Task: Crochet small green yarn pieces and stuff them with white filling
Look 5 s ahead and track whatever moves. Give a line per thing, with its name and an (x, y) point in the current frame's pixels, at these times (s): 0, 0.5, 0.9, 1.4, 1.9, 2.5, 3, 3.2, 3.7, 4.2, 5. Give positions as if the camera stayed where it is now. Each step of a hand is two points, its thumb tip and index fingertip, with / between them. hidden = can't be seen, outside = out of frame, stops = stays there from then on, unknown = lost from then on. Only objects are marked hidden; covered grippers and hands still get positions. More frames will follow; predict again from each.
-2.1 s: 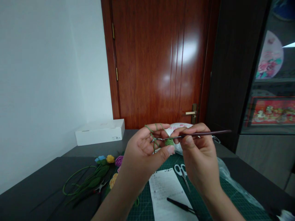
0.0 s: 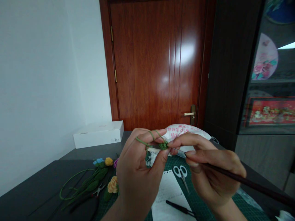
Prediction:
crochet hook with dark red handle: (221, 171) (224, 156) (225, 171) (217, 162) (205, 177) (187, 180) (213, 173) (202, 139) (188, 133) (196, 133) (172, 133)
small green crocheted piece: (164, 146) (165, 149) (166, 148) (164, 148) (161, 147) (166, 148) (163, 144) (165, 144) (167, 145) (169, 150) (165, 143)
left hand: (168, 151)/(166, 135) (169, 153)/(167, 140) (166, 151)/(169, 137) (171, 150)/(160, 130) (168, 149)/(155, 131) (173, 149)/(162, 134) (170, 146)/(158, 122) (171, 148)/(162, 125) (170, 143)/(166, 125) (169, 143)/(176, 132) (171, 144)/(170, 133)
right hand: (188, 159)/(187, 159) (193, 154)/(198, 153) (184, 158)/(186, 160) (190, 156)/(197, 155) (184, 165)/(190, 171) (176, 163)/(174, 162) (186, 156)/(186, 158) (192, 137)/(191, 141) (186, 131)/(183, 136) (193, 130)/(192, 136) (174, 132)/(174, 136)

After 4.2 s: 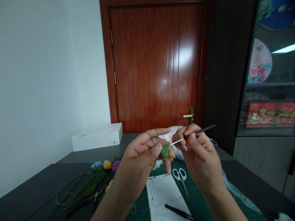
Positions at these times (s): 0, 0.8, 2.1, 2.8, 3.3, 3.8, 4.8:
crochet hook with dark red handle: (191, 135) (169, 134) (186, 143) (186, 137) (185, 137) (180, 139) (180, 139)
small green crocheted piece: (165, 151) (162, 144) (160, 145) (164, 152) (164, 146) stops
left hand: (166, 145)/(172, 134) (167, 145)/(167, 134) (166, 147)/(154, 118) (166, 152)/(170, 134) (172, 151)/(163, 130) (167, 151)/(164, 138) (173, 154)/(167, 139)
right hand: (189, 132)/(188, 137) (171, 134)/(171, 138) (172, 141)/(179, 144) (185, 134)/(185, 141) (170, 137)/(175, 138) (168, 139)/(172, 140) (168, 140)/(172, 140)

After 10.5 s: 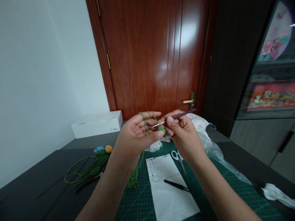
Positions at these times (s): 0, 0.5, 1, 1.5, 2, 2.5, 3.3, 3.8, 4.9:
crochet hook with dark red handle: (175, 117) (177, 117) (184, 116) (188, 115) (192, 122) (209, 151) (194, 138) (186, 163) (201, 131)
left hand: (168, 134)/(160, 116) (168, 135)/(160, 115) (166, 133)/(160, 116) (165, 132)/(164, 115) (167, 133)/(164, 116) (169, 134)/(163, 114) (169, 128)/(157, 107) (173, 130)/(158, 107) (166, 125)/(160, 106)
right hand: (167, 117)/(169, 121) (170, 117)/(173, 120) (177, 116)/(180, 120) (180, 115)/(184, 119) (182, 124)/(187, 124) (174, 136)/(171, 143) (182, 135)/(192, 136) (171, 140)/(169, 139) (173, 124)/(180, 127)

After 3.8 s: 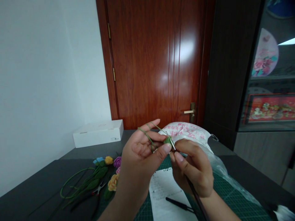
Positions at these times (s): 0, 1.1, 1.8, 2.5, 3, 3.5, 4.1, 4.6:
crochet hook with dark red handle: (188, 179) (200, 149) (189, 133) (194, 132) (218, 141) (216, 178) (216, 164) (195, 136)
left hand: (175, 147)/(161, 124) (169, 141)/(163, 123) (168, 145)/(170, 132) (176, 151)/(168, 132) (179, 153)/(169, 133) (179, 152)/(168, 132) (172, 144)/(171, 133) (174, 148)/(167, 132)
right hand: (173, 155)/(172, 155) (175, 140)/(181, 143) (188, 129)/(187, 138) (191, 132)/(189, 135) (198, 145)/(199, 141) (188, 155)/(174, 143) (190, 157)/(190, 155) (192, 136)/(190, 138)

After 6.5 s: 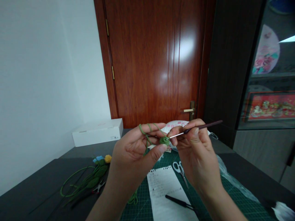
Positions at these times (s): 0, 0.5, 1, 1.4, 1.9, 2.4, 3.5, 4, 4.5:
crochet hook with dark red handle: (194, 129) (194, 129) (207, 133) (219, 146) (220, 143) (221, 153) (215, 157) (221, 175) (227, 172)
right hand: (193, 126)/(190, 132) (192, 127)/(191, 132) (195, 132)/(194, 135) (190, 143)/(191, 144) (189, 143)/(190, 144) (187, 146)/(188, 148) (177, 146)/(175, 152) (192, 160)/(182, 163) (192, 153)/(194, 156)

